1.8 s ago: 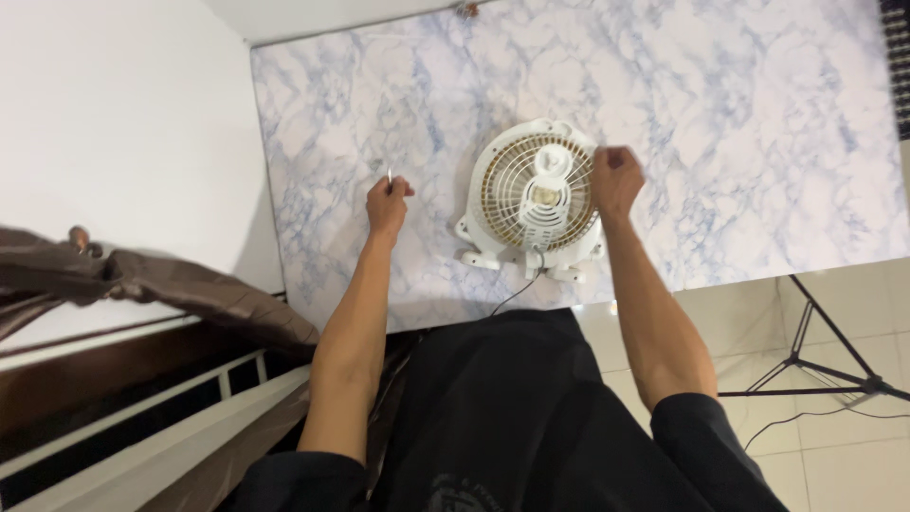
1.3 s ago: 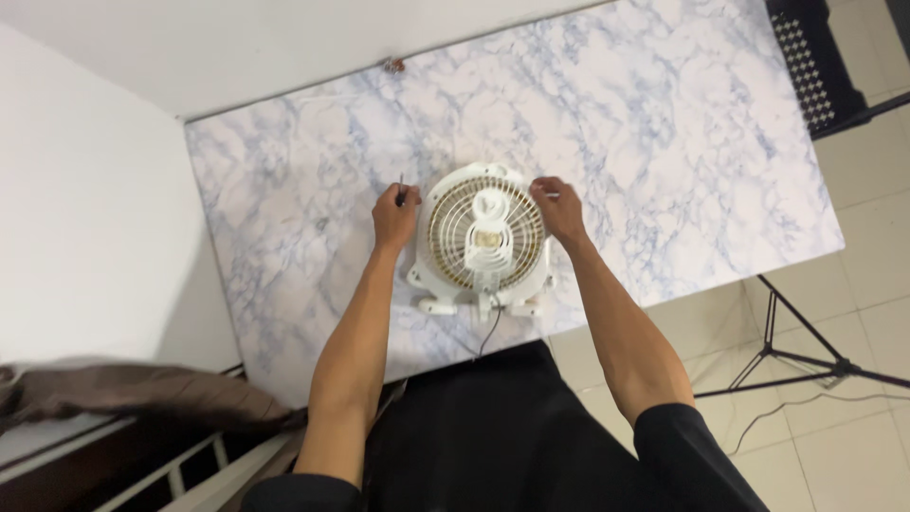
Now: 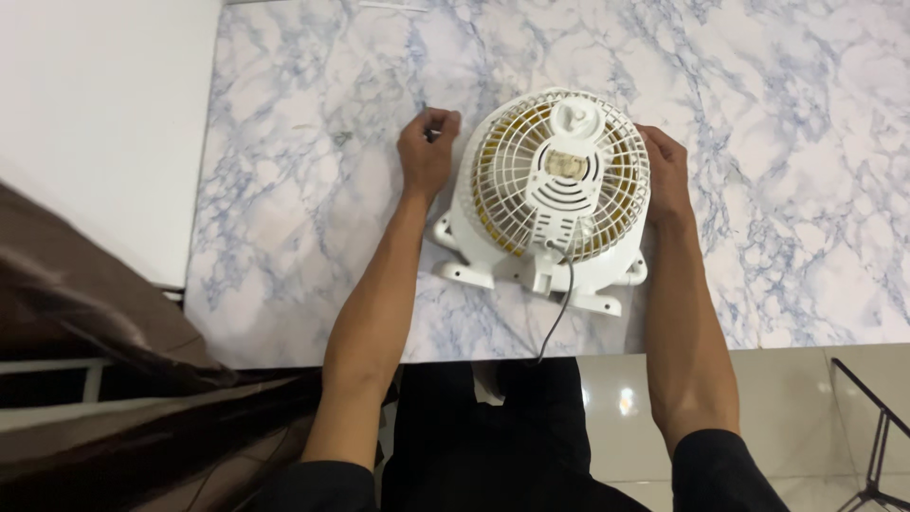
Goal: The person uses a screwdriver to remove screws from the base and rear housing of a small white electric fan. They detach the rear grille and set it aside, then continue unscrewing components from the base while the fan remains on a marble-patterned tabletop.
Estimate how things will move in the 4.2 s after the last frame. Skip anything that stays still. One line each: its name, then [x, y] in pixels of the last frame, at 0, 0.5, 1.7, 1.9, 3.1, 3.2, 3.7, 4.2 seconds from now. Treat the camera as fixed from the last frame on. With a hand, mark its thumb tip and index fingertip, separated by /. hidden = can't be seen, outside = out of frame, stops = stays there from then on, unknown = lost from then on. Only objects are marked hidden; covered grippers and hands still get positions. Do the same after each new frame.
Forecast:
small white electric fan: [555, 192] [573, 174] [573, 174] [573, 174] [561, 196] [564, 193] [584, 200] [584, 200]
black-handled screwdriver: [431, 134] [292, 128] hidden hidden [451, 164] [458, 158] [469, 89] [543, 186]
small metal screw: hidden hidden hidden [357, 122] hidden hidden hidden [624, 204]
left hand: [453, 113]/[452, 122] [300, 112]/[298, 104] [342, 114]/[337, 103] [329, 112]/[326, 108] [472, 164]/[466, 165] [476, 158]/[472, 159] [479, 101]/[480, 63] [562, 205]/[581, 188]
right hand: [640, 136]/[622, 133] [493, 146]/[485, 134] [361, 119]/[368, 116] [368, 119]/[368, 113] [664, 218]/[659, 211] [663, 216]/[660, 210] [691, 196]/[700, 183] [632, 199]/[632, 192]

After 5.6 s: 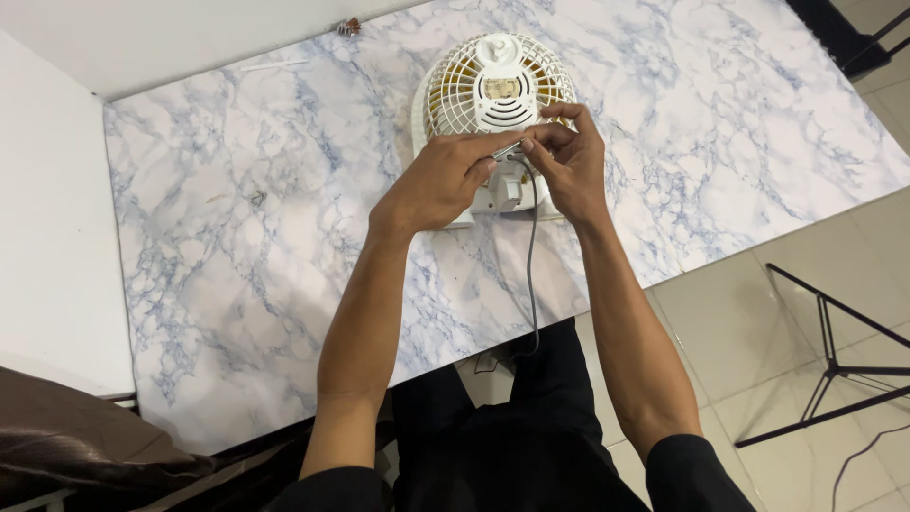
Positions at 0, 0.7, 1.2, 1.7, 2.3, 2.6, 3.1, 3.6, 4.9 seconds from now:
black-handled screwdriver: [491, 158] [466, 204] hidden hidden hidden hidden hidden hidden hidden
small metal screw: [523, 139] [496, 179] hidden hidden hidden hidden hidden hidden hidden
left hand: [494, 166]/[521, 128] [463, 211]/[489, 182] [441, 221]/[471, 210] [455, 211]/[454, 213] [462, 193]/[461, 199] [454, 200]/[463, 202] [459, 192]/[465, 198] [459, 189]/[460, 194] [459, 190]/[467, 190]
right hand: [525, 141]/[538, 120] [503, 175]/[517, 157] [575, 156]/[577, 163] [571, 160]/[569, 169] [561, 164]/[579, 156] [561, 165]/[576, 158] [556, 166]/[565, 162] stops

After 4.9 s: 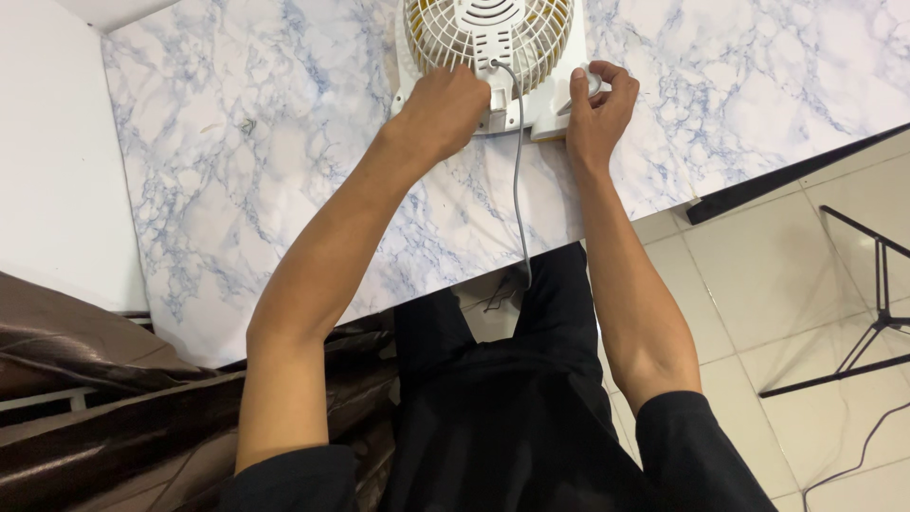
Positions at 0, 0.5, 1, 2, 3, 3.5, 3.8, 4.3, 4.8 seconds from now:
left hand: [452, 108]/[462, 107] [480, 94]/[478, 74] [470, 109]/[484, 83] [476, 109]/[478, 73] [461, 100]/[469, 76] [457, 96]/[461, 80] [462, 108]/[458, 79] [463, 101]/[465, 82] [464, 102]/[465, 88]
right hand: [577, 73]/[590, 67] [579, 72]/[594, 67] [580, 75]/[597, 69] [479, 90]/[481, 73] [477, 91]/[469, 62] [463, 99]/[463, 71] [465, 101]/[471, 81] [468, 99]/[475, 76] [462, 103]/[467, 78]

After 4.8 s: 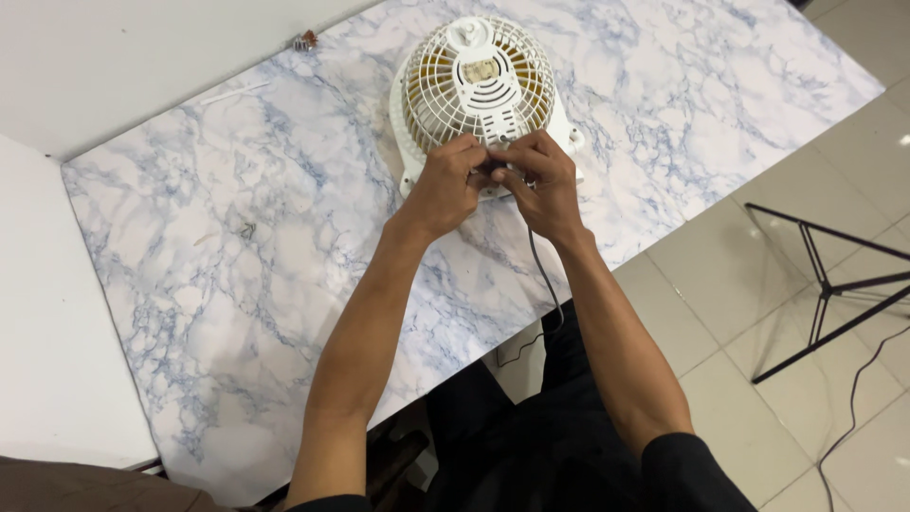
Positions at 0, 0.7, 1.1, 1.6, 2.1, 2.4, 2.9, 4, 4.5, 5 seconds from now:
left hand: [493, 174]/[493, 163] [491, 178]/[495, 160] [507, 184]/[512, 151] [503, 184]/[511, 154] [504, 181]/[518, 152] [483, 169]/[515, 150] [498, 173]/[517, 157] [496, 169]/[505, 143] [484, 167]/[511, 148] [497, 167]/[511, 150]
right hand: [489, 176]/[493, 155] [497, 171]/[496, 148] [520, 160]/[521, 147] [518, 163]/[513, 154] [516, 163]/[513, 157] [516, 163]/[512, 156] [511, 167]/[507, 157] [493, 200]/[511, 152] stops

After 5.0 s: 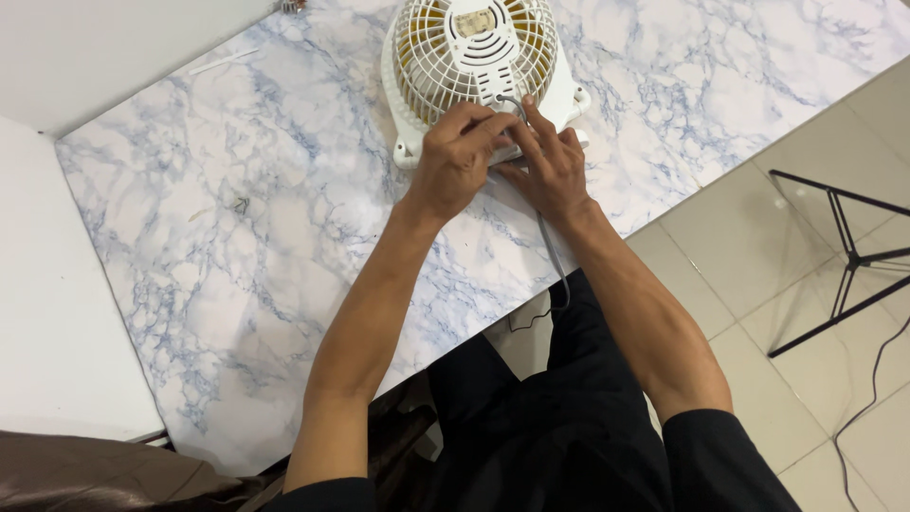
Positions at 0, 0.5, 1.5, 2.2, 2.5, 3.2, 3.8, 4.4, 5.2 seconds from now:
small white electric fan: [475, 65] [475, 65] [475, 65] [475, 65] [475, 65] [475, 65] [475, 65] [482, 57] [497, 47]
black-handled screwdriver: [502, 137] [502, 134] [501, 138] [508, 137] [505, 137] [497, 139] [380, 83] [350, 86] [313, 88]
left hand: [499, 134]/[514, 114] [504, 134]/[512, 115] [487, 130]/[517, 108] [489, 130]/[517, 108] [504, 129]/[516, 106] [486, 125]/[516, 112] [377, 78]/[397, 61] [429, 123]/[388, 85] [330, 76]/[333, 75]
right hand: [495, 169]/[515, 116] [493, 168]/[515, 118] [499, 165]/[519, 116] [498, 166]/[521, 113] [497, 164]/[522, 112] [500, 166]/[521, 117] [496, 172]/[528, 112] [530, 138]/[569, 86] [535, 115]/[545, 119]

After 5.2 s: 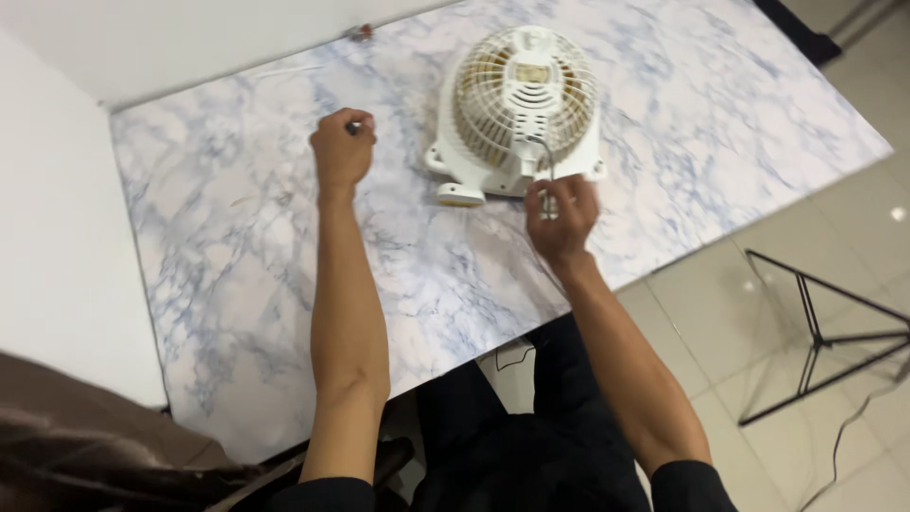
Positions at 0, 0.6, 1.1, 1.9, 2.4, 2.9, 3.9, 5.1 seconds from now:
black-handled screwdriver: [353, 128] [206, 234] [194, 245] [287, 182] [481, 154] [521, 154] [520, 229] [495, 240]
small metal screw: hidden hidden [234, 240] [350, 231] [538, 184] [562, 179] [549, 202] [522, 222]
left hand: [369, 121]/[371, 121] [229, 232]/[224, 227] [215, 235]/[215, 238] [263, 147]/[267, 143] [472, 128]/[463, 121] [511, 134]/[499, 124] [525, 243]/[557, 198] [490, 248]/[514, 221]
right hand: [529, 181]/[537, 186] [281, 241]/[284, 237] [239, 239]/[239, 230] [358, 232]/[357, 215] [546, 189]/[544, 177] [567, 183]/[560, 173] [546, 206]/[540, 198] [525, 221]/[517, 225]

